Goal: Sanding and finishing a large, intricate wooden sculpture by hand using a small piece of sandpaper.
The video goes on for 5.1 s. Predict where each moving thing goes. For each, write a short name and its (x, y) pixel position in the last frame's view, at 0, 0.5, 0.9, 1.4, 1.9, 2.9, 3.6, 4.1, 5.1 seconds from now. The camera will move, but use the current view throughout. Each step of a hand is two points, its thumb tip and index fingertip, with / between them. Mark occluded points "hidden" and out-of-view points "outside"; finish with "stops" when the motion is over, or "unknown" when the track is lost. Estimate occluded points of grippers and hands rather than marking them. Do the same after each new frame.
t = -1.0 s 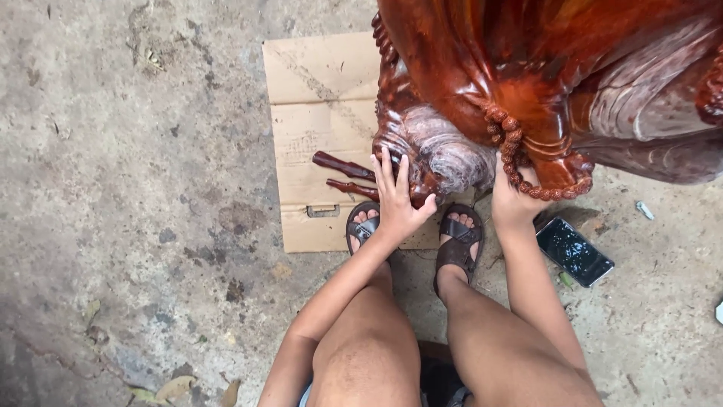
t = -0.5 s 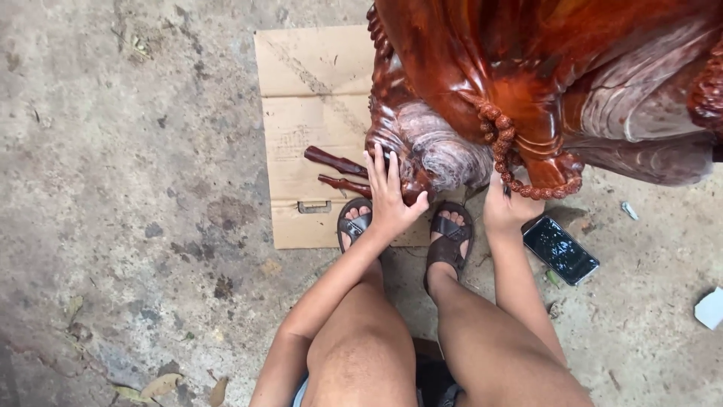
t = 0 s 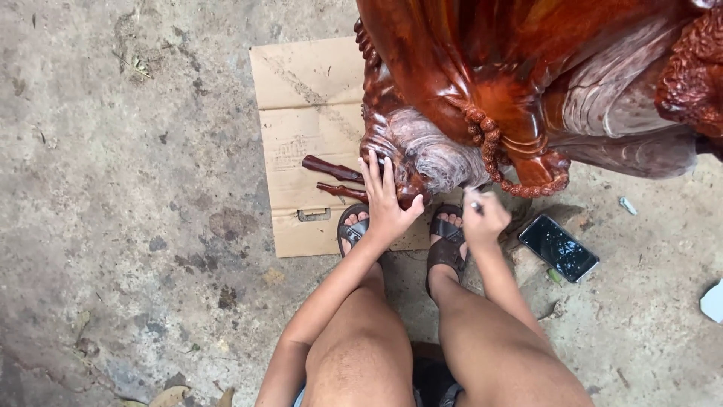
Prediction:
small folded piece of sandpaper: (472, 199) (466, 197) (474, 184) (461, 172) (459, 167) (459, 159) (421, 217) (396, 169) (398, 178)
left hand: (421, 197)/(387, 157) (420, 198)/(386, 158) (422, 198)/(391, 158) (424, 199)/(392, 158) (423, 198)/(389, 159) (424, 198)/(387, 158) (429, 234)/(423, 201) (391, 181)/(392, 173) (393, 190)/(398, 182)
right hand: (468, 187)/(470, 199) (465, 186)/(464, 199) (471, 177)/(471, 186) (465, 175)/(461, 166) (461, 169)/(460, 159) (462, 163)/(456, 151) (421, 227)/(419, 212) (427, 221)/(422, 211) (435, 223)/(429, 212)

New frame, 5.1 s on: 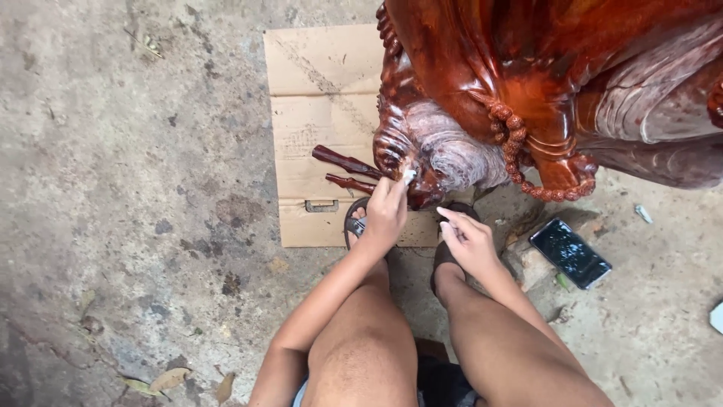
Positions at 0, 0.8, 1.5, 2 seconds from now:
small folded piece of sandpaper: (409, 176) (408, 178) (394, 186) (394, 176)
left hand: (403, 188)/(409, 180) (405, 188)/(409, 184) (393, 191)/(394, 186) (393, 180)/(396, 172)

